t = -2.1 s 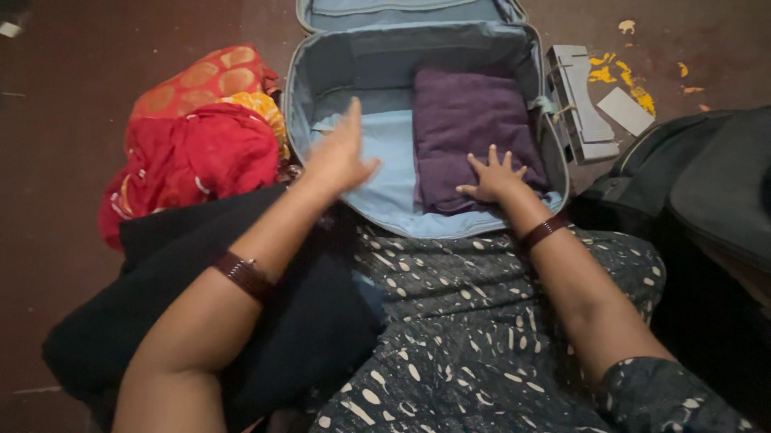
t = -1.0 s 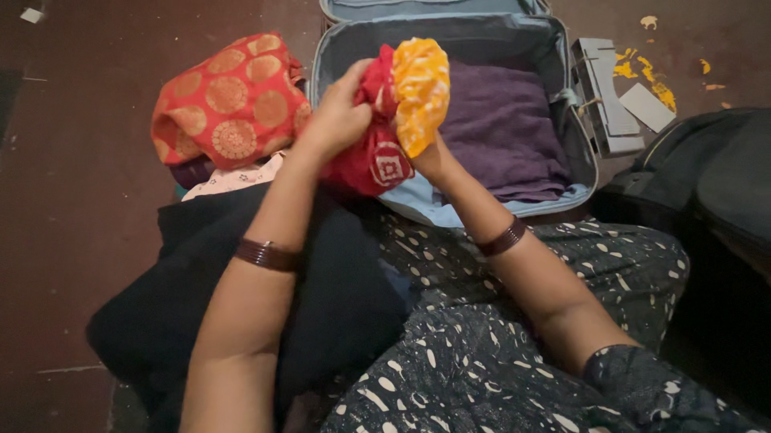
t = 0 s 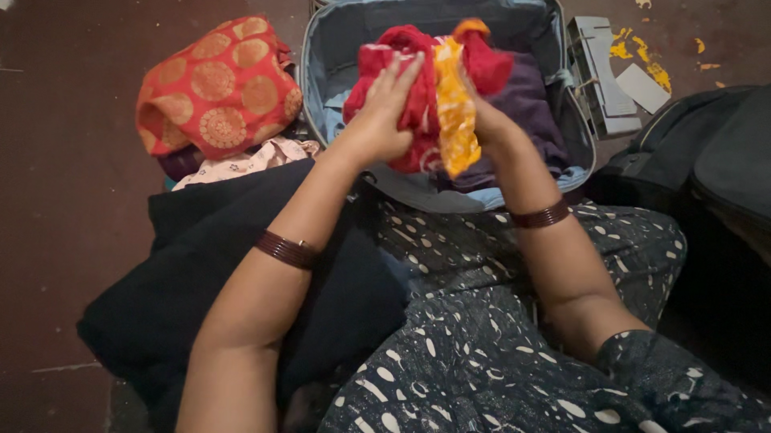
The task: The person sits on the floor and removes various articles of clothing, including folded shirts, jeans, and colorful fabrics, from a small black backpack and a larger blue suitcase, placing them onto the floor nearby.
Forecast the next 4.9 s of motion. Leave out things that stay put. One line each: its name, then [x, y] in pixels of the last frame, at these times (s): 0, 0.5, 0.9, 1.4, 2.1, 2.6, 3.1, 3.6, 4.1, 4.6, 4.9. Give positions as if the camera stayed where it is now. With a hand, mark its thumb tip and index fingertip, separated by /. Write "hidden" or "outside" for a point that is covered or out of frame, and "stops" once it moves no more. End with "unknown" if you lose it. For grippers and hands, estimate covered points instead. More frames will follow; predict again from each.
red and yellow patterned cloth: [428, 96] [420, 94] [381, 141] [388, 140] [394, 168] stops
black folded garment: [247, 283] [247, 283] [247, 283] [247, 283] [247, 283] [247, 283] [280, 272] [468, 95] [414, 3] [382, 94] [380, 91]
left hand: [404, 132]/[415, 56] [368, 190]/[362, 158] [314, 61]/[311, 44] [301, 42]/[274, 18] [285, 373]/[274, 272] [231, 363]/[231, 284] [193, 221]/[212, 206] [342, 117]/[323, 102] [379, 182]/[360, 164] stops
right hand: [462, 69]/[425, 78] [424, 98]/[416, 107] [407, 135]/[402, 140] [372, 155]/[373, 126] [381, 182]/[379, 147] [283, 314]/[245, 225] [284, 245]/[265, 202] [507, 64]/[486, 70] outside [395, 128]/[372, 113] [394, 131]/[390, 97]

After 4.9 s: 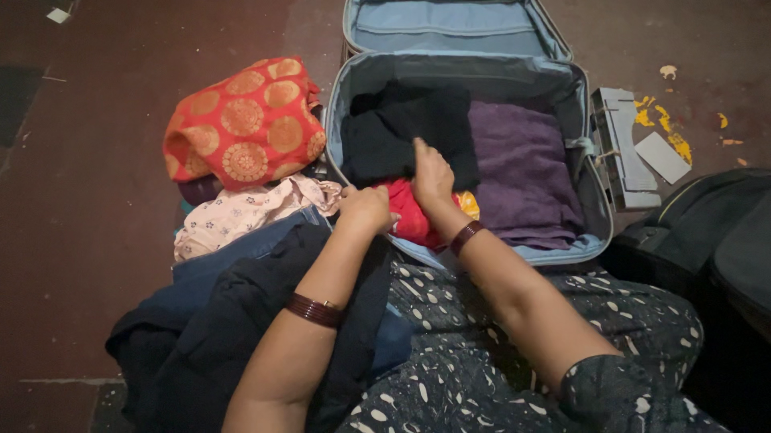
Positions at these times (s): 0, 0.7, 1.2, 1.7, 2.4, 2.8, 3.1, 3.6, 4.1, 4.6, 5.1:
dark navy garment: [247, 331] [247, 331] [247, 331] [298, 297] [417, 186] [423, 206] [416, 202] stops
dark blue folded jeans: [241, 255] [241, 255] [241, 255] [241, 255] [241, 255] [241, 255] [241, 255] [241, 255] [241, 255] [255, 313] [270, 312]
left hand: [398, 219]/[379, 196] [252, 215]/[234, 179] [231, 399]/[222, 317] [285, 333]/[292, 257] [383, 203]/[405, 179] [389, 223]/[403, 179] [381, 224]/[409, 159] [385, 200]/[411, 161] [256, 298]/[198, 248] [223, 361]/[193, 364] [179, 338]/[209, 324]
right hand: [416, 172]/[416, 139] [303, 338]/[273, 271] [324, 389]/[284, 284] [361, 272]/[328, 218] [442, 216]/[423, 177] [442, 226]/[433, 180] [436, 239]/[413, 166] [421, 232]/[417, 169] [375, 257]/[379, 228] [347, 294]/[359, 271] [343, 255]/[336, 272]

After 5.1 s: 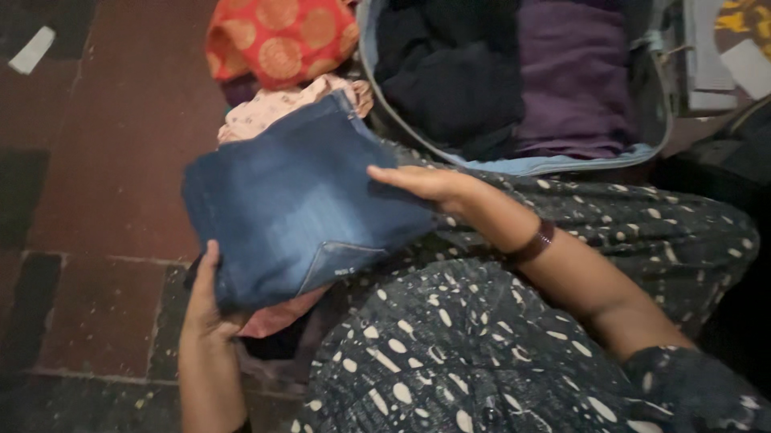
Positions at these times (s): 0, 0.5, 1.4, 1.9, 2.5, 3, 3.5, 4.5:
dark blue folded jeans: [301, 202] [368, 71] [450, 21] [462, 11] stops
light blue folded jeans: hidden [339, 229] [339, 229] [339, 229] [339, 229] [329, 212] [366, 152] [456, 80]
left hand: [218, 247]/[245, 242] [301, 186]/[288, 151] [387, 84]/[391, 51] [417, 84]/[426, 46] [316, 234]/[272, 200] [268, 237]/[281, 226] [329, 215]/[318, 156] [398, 125]/[388, 76]
right hand: [373, 172]/[365, 194] [453, 125]/[457, 94] [492, 70]/[498, 35] [440, 70]/[462, 37] [410, 169]/[417, 166] [378, 208]/[390, 179] [431, 152]/[418, 129] [476, 115]/[504, 66]

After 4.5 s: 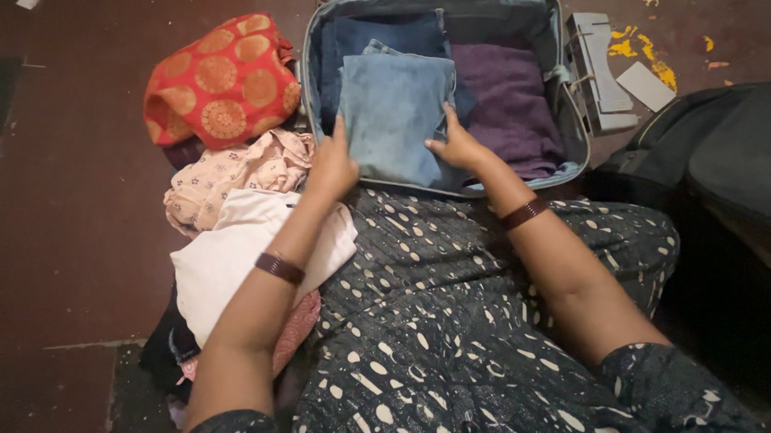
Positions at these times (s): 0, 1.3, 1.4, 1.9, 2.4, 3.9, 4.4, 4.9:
white folded garment: [259, 255] [259, 255] [259, 255] [249, 245] [263, 245] [493, 96] [494, 98] [499, 109]
left hand: [350, 158]/[334, 112] [325, 235]/[297, 196] [311, 275]/[270, 229] [231, 317]/[224, 270] [235, 311]/[212, 279] [478, 147]/[483, 129] [501, 157]/[493, 154] [507, 193]/[505, 177]
right hand: [424, 142]/[446, 94] [400, 181]/[403, 124] [398, 181]/[400, 134] [311, 262]/[273, 226] [342, 237]/[305, 215] [506, 45]/[516, 27] [485, 86]/[505, 42] [463, 134]/[503, 104]

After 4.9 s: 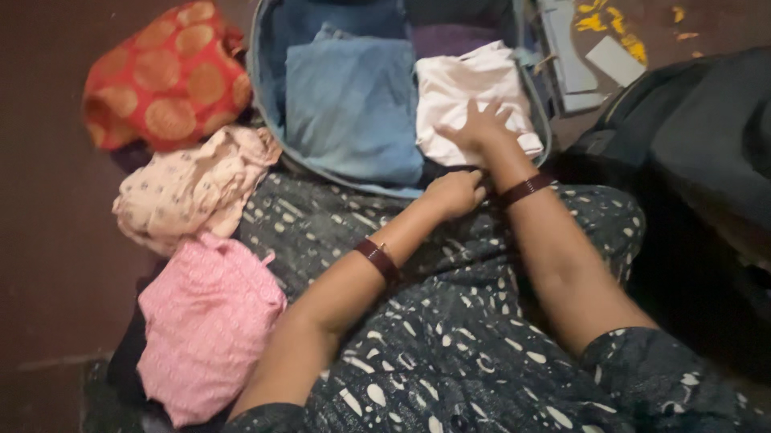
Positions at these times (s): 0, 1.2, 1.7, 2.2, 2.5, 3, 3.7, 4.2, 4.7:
white folded garment: [472, 106] [484, 124] stops
pink patterned garment: [207, 327] [270, 265] [304, 251] [285, 256] [344, 191] outside [477, 19] [469, 28] [461, 31]
left hand: [484, 190]/[482, 173] [282, 257]/[266, 234] [271, 256]/[217, 252] [265, 263]/[220, 254] [273, 231]/[261, 210] [421, 167]/[395, 112] [416, 166]/[389, 110] [391, 136]/[386, 112] [415, 90]/[403, 47]
right hand: [437, 132]/[476, 99] [313, 255]/[302, 204] [333, 235]/[326, 218] [316, 254]/[302, 225] [381, 169]/[367, 138] outside [435, 19]/outside [427, 72]/[463, 39] [465, 94]/[472, 72]

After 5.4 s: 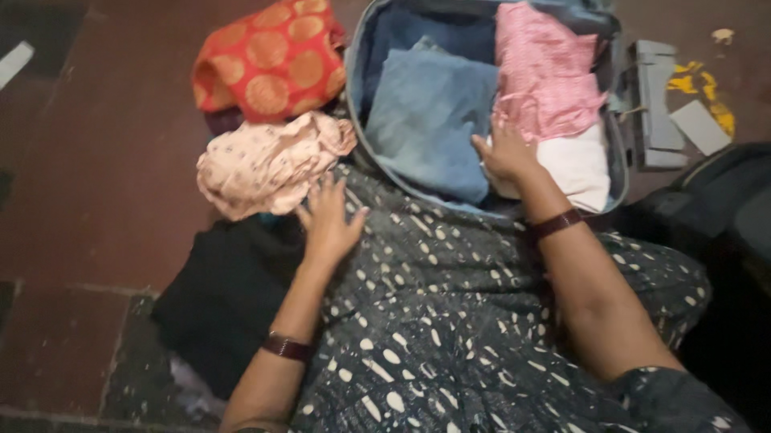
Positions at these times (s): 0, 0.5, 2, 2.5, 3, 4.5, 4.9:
black folded garment: [229, 301] [229, 301] [328, 265] [524, 111] stops
left hand: [363, 212]/[342, 180] [310, 313]/[257, 270] [283, 276]/[273, 260] [463, 103]/[453, 81] [460, 121]/[481, 86] [481, 151]/[474, 102] [456, 178]/[456, 141]
right hand: [472, 139]/[494, 112] [408, 171]/[421, 125] [366, 222]/[369, 193] [580, 105]/[593, 85] [569, 114]/[592, 100] [494, 147]/[533, 106] [472, 194]/[488, 138]

